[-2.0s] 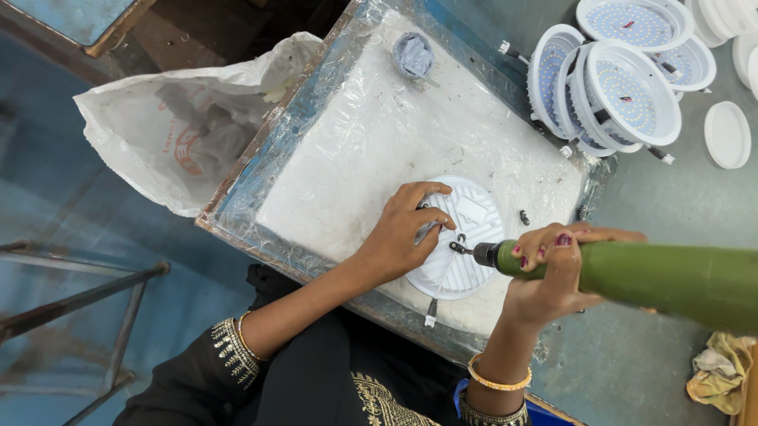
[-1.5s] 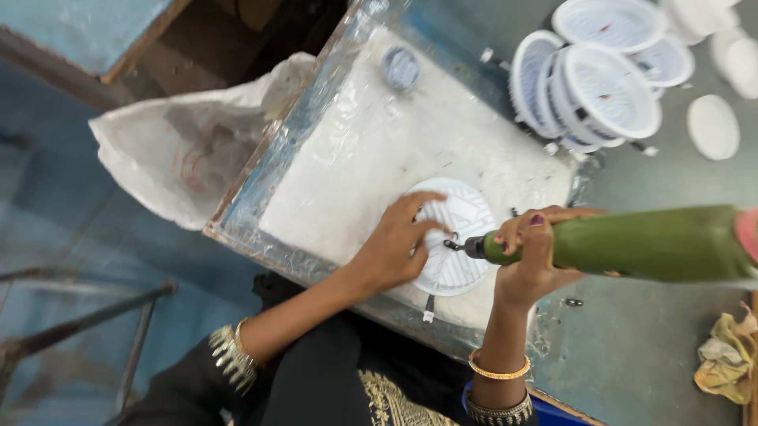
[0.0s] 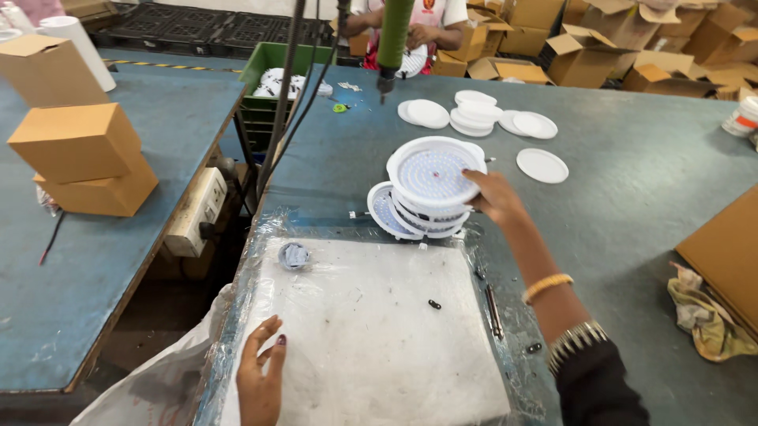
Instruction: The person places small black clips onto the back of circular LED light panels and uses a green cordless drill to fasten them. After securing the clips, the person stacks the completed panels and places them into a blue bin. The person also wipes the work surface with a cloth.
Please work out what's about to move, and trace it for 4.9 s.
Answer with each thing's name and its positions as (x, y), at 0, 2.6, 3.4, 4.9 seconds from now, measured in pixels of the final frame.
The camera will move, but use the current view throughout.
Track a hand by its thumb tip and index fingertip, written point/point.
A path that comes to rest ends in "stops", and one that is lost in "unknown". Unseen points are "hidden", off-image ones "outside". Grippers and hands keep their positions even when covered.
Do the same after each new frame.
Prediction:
round white LED panel: hidden hidden outside (586, 305)
right hand: (465, 172)/(461, 176) outside outside (589, 259)/(603, 274)

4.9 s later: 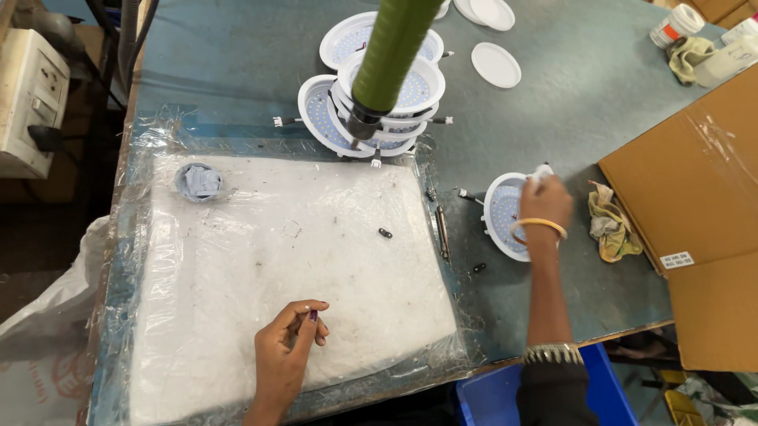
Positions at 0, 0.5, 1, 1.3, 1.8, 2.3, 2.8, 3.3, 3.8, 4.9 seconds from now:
green electric screwdriver: (394, 47) (394, 47) (394, 47) (394, 47) (394, 47) (394, 47) (394, 47) (394, 47) (394, 47) (426, 191)
round white LED panel: hidden (423, 289) (355, 297) (351, 293) (342, 307) (345, 301) (344, 302) (339, 306) stops
small black clip: (385, 233) (385, 233) (385, 233) (385, 233) (385, 233) (385, 233) (385, 233) (355, 244) (327, 254) (343, 267)
left hand: (313, 318)/(325, 309) (350, 307)/(336, 262) (306, 280)/(292, 239) (329, 295)/(327, 268) (347, 327)/(344, 279) (350, 359)/(331, 271) (347, 358)/(354, 308) (327, 275)/(327, 257) (322, 269)/(319, 259) (340, 278)/(338, 267)
right hand: (531, 176)/(540, 189) (500, 259)/(487, 250) (411, 295)/(401, 284) (405, 315)/(399, 312) (352, 305)/(349, 287) (357, 325)/(357, 315) (404, 264)/(396, 254) (367, 254)/(364, 245) (366, 181)/(370, 164) (463, 215)/(388, 209)

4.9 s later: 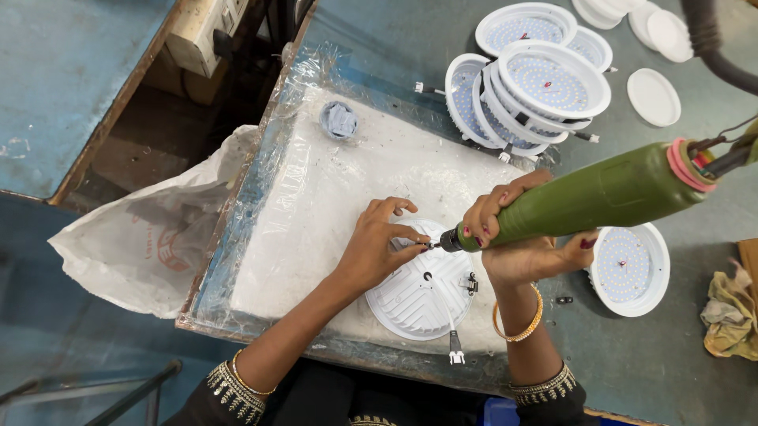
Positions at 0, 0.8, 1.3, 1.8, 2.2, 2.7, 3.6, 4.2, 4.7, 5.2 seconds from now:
green electric screwdriver: (586, 199) (585, 208) (582, 212) (572, 200) (626, 152) outside (721, 94) (682, 106) stops
small black clip: (425, 245) (429, 249) (430, 249) (430, 245) (429, 238) (441, 236) (464, 266) (430, 275) (417, 280) (423, 282)
left hand: (422, 254)/(424, 244) (424, 257)/(425, 248) (425, 258)/(426, 248) (425, 254)/(426, 244) (422, 241)/(422, 236) (433, 236)/(435, 237) (423, 297)/(426, 286) (402, 327)/(417, 300) (399, 309)/(415, 300) (417, 289)/(413, 284)
right hand: (606, 238)/(511, 205) (621, 251)/(519, 215) (611, 255)/(517, 214) (595, 238)/(507, 206) (662, 191)/(552, 170) outside/(709, 93) (469, 277)/(473, 266) (443, 285)/(440, 271) (436, 289)/(427, 280) (438, 296)/(427, 285)

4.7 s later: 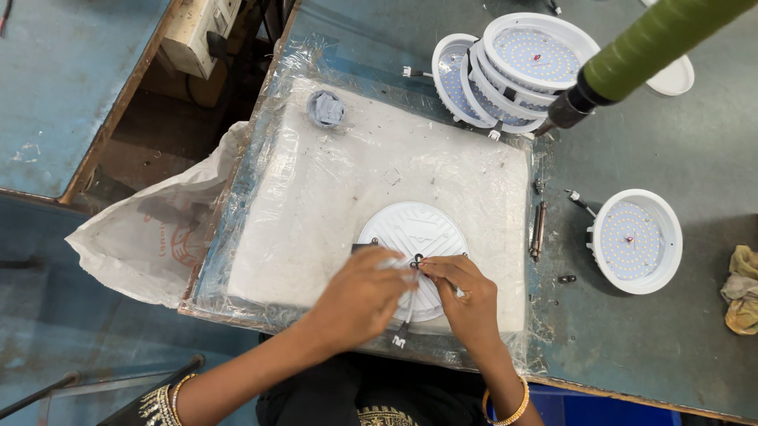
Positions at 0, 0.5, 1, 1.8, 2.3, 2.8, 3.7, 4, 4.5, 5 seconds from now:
green electric screwdriver: (657, 41) (657, 41) (657, 41) (657, 41) (657, 41) (657, 41) (657, 41) (657, 41) (657, 41) (530, 22)
round white LED panel: (412, 262) (413, 262) (414, 262) (378, 250) (372, 248) (365, 246) (359, 232) (392, 256) (411, 262) (414, 263)
small black clip: (416, 265) (421, 267) (415, 268) (377, 257) (373, 255) (369, 254) (381, 257) (386, 258) (408, 266) (423, 272)
left hand: (396, 293)/(412, 284) (414, 273)/(410, 269) (409, 275)/(404, 268) (356, 258)/(362, 249) (349, 255)/(355, 247) (344, 254)/(347, 246) (341, 236)/(347, 230) (373, 262)/(376, 254) (400, 273)/(401, 265) (416, 278)/(413, 272)
right hand: (434, 273)/(424, 265) (437, 280)/(424, 269) (431, 277)/(420, 270) (396, 271)/(391, 266) (393, 269)/(390, 265) (393, 269)/(388, 265) (388, 265)/(385, 261) (501, 197)/(497, 190) (573, 3)/(585, 26) outside/(528, 5)

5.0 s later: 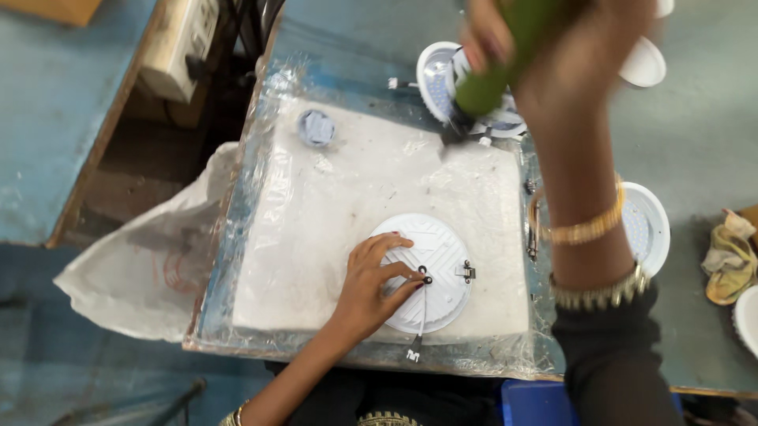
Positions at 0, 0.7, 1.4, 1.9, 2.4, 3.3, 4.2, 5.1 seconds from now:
green electric screwdriver: (521, 41) (589, 269) (585, 277) (578, 270) (571, 271) (568, 255) (553, 259) (572, 254)
left hand: (419, 288)/(415, 282) (429, 290)/(423, 284) (430, 291)/(421, 289) (430, 294)/(425, 290) (431, 294)/(426, 289) (429, 292)/(425, 283) (396, 275)/(414, 246) (397, 272)/(413, 245)
right hand: outside/(513, 19) (617, 304)/(538, 246) (669, 326)/(554, 255) (682, 314)/(565, 264) (671, 321)/(557, 261) (650, 304)/(548, 233) (517, 236)/(531, 231) (527, 237)/(557, 225)

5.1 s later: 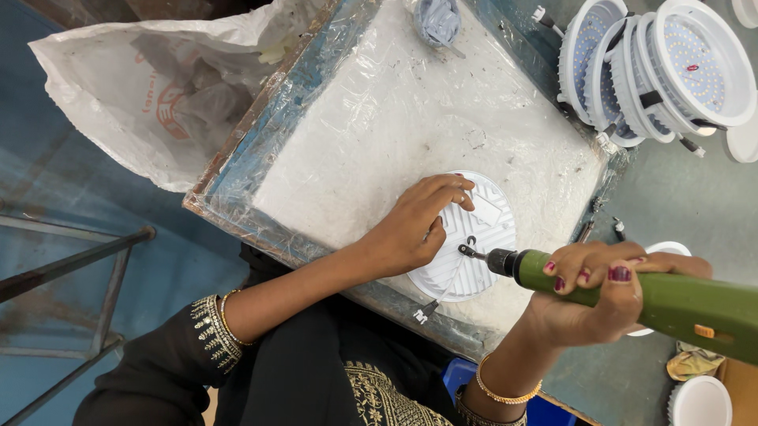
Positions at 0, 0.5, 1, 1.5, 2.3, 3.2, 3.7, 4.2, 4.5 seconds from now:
green electric screwdriver: (646, 301) (641, 302) (639, 301) (757, 230) outside stops
round white LED panel: (459, 237) (459, 235) (460, 236) (455, 238) (565, 210) (711, 41) stops
round white LED panel: (657, 272) (657, 272) (657, 272) (657, 272) (657, 272) (657, 272) (654, 286) (555, 254) (477, 239)
left hand: (432, 227)/(465, 208) (433, 230)/(465, 212) (431, 227)/(462, 210) (423, 297)/(446, 294) (556, 134)/(565, 102) (314, 118)/(323, 104) (281, 85)/(291, 67) (438, 199)/(436, 133) (433, 212)/(413, 145)
right hand: (618, 265)/(654, 267) (627, 268)/(642, 277) (604, 265)/(634, 268) outside (632, 180)/(626, 173) (694, 98)/(751, 88) (593, 275)/(607, 274) (596, 287)/(586, 269) (510, 232)/(502, 214)

